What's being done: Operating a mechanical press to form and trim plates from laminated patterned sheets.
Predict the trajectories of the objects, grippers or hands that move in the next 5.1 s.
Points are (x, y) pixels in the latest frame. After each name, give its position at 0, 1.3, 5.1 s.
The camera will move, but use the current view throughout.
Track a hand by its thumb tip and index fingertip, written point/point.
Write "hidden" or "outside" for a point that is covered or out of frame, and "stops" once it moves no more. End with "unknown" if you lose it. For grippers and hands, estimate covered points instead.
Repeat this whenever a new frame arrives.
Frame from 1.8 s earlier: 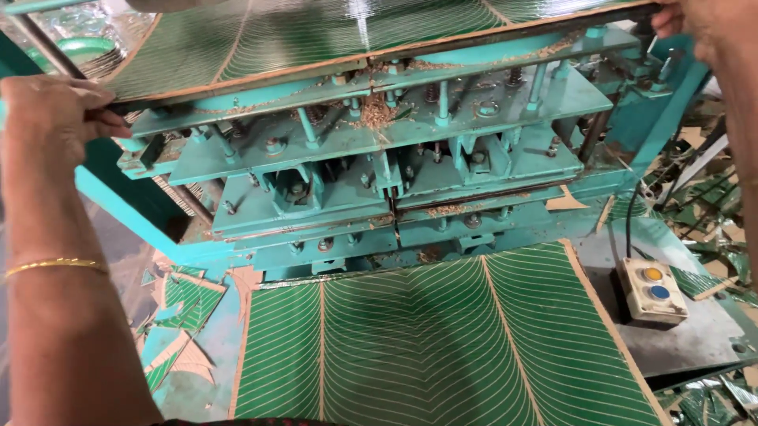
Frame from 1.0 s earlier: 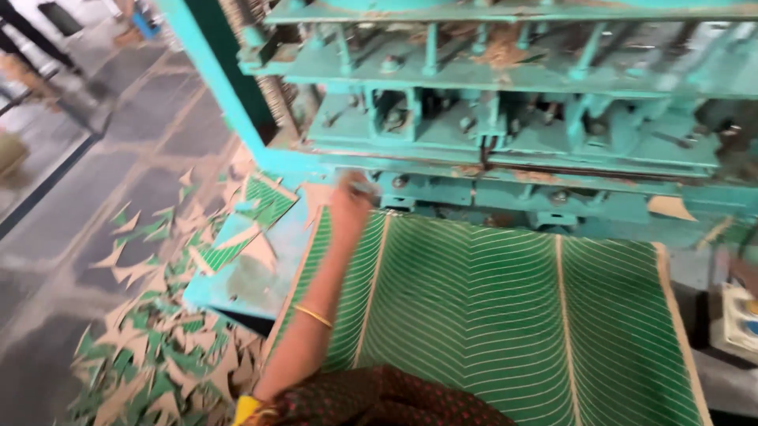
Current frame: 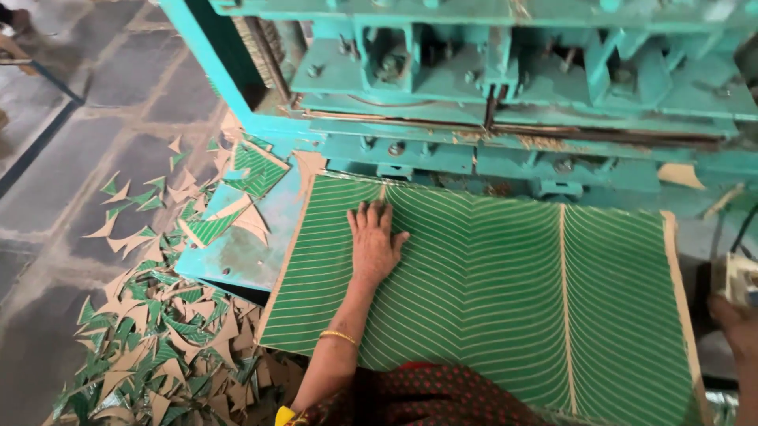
green leaf-patterned sheet: (474, 290) (474, 290) (519, 216)
left hand: (407, 233)/(388, 203) (402, 190)/(383, 160) (302, 264)/(289, 253)
right hand: (711, 297)/(722, 298) (704, 303)/(755, 290) (728, 346)/(744, 362)

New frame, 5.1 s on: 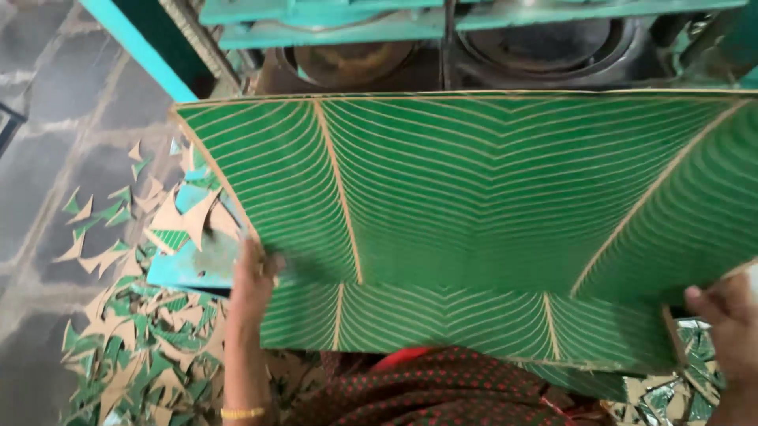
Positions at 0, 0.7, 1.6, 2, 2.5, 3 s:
green leaf-patterned sheet: (486, 195) (468, 108) (472, 70) (481, 79) stops
left hand: (279, 266)/(264, 257) (248, 152)/(252, 148) (269, 102)/(264, 94) (322, 195)/(291, 165) (341, 276)/(319, 238) (349, 273)/(321, 238)
right hand: (687, 298)/(701, 311) (719, 144)/(723, 142) (678, 86)/(676, 92) (686, 175)/(707, 163) (683, 245)/(725, 228) (679, 259)/(720, 252)

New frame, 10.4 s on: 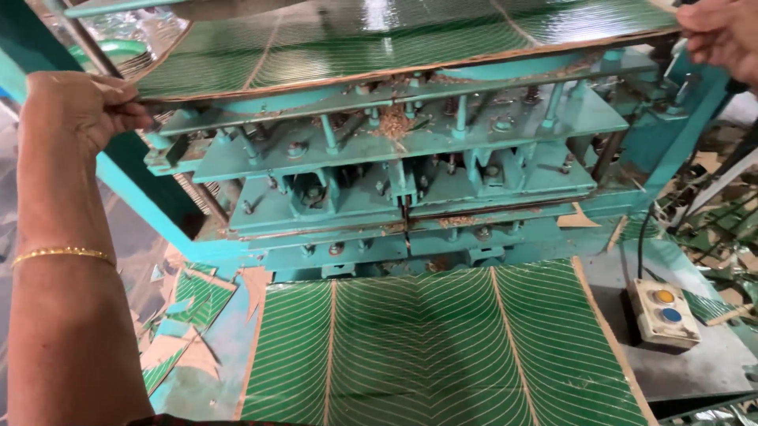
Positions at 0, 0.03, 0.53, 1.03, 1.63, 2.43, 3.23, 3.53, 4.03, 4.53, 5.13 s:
green leaf-patterned sheet: (385, 41) (382, 43) (380, 40) (342, 59) hidden hidden hidden hidden hidden hidden hidden
green sheet offcut: hidden hidden hidden hidden hidden hidden (494, 183) (494, 183) (494, 183) (481, 187) (387, 311)
left hand: (121, 78)/(122, 84) (121, 77)/(123, 83) (128, 79)/(129, 82) (102, 103)/(114, 111) (339, 324)/(314, 300) (338, 324)/(314, 302) (341, 323)/(317, 300) (345, 322)/(321, 300) (479, 238)/(470, 191) (473, 208)/(475, 194) (318, 271)/(323, 263)
right hand: (689, 13)/(690, 20) (686, 14)/(689, 22) (669, 27)/(683, 40) (664, 90)/(663, 94) (641, 312)/(658, 298) (632, 306)/(657, 288) (629, 308)/(655, 293) (633, 303)/(657, 290) (616, 387)/(635, 392) (604, 391)/(626, 386) (604, 389)/(632, 393)

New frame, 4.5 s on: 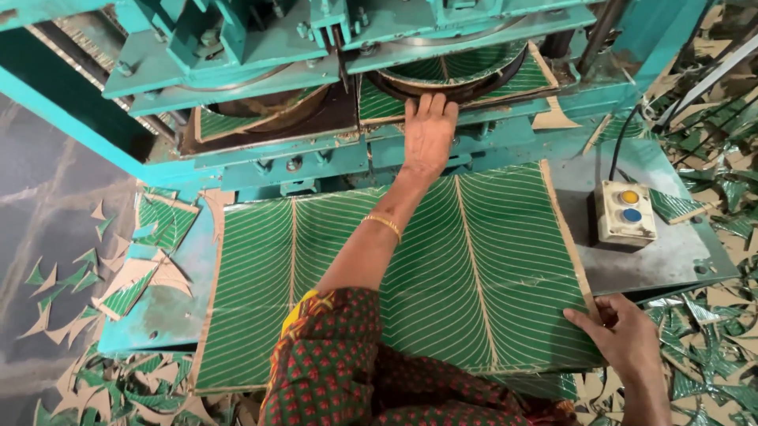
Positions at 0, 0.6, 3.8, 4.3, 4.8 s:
green leaf-patterned sheet: (391, 278) (391, 278) (421, 262) (428, 243) (392, 219)
green sheet offcut: (456, 97) (347, 242) hidden hidden hidden
left hand: (444, 122)/(446, 105) (264, 200)/(269, 191) (228, 291)/(215, 289) (224, 256)/(219, 269) (198, 245)/(206, 221)

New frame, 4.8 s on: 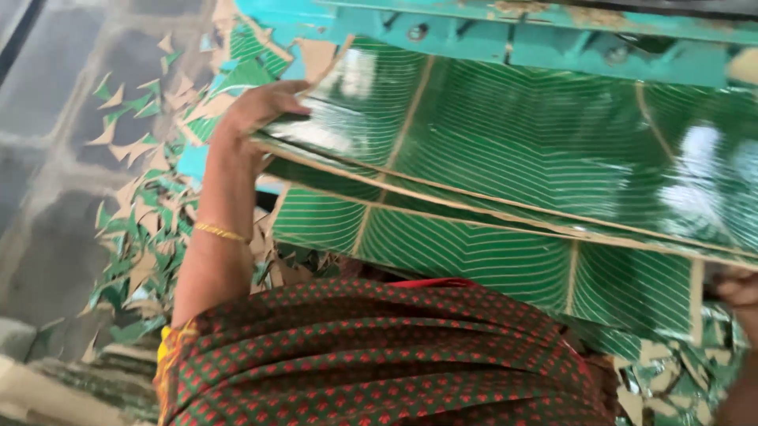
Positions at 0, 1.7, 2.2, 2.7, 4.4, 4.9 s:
green leaf-patterned sheet: (521, 148) (548, 185) (538, 207) (631, 18) (556, 192) (594, 179)
left hand: (304, 112)/(311, 89) (307, 167)/(302, 156) (404, 173)/(372, 129) outside (323, 145)/(338, 137) (363, 154)/(348, 120)

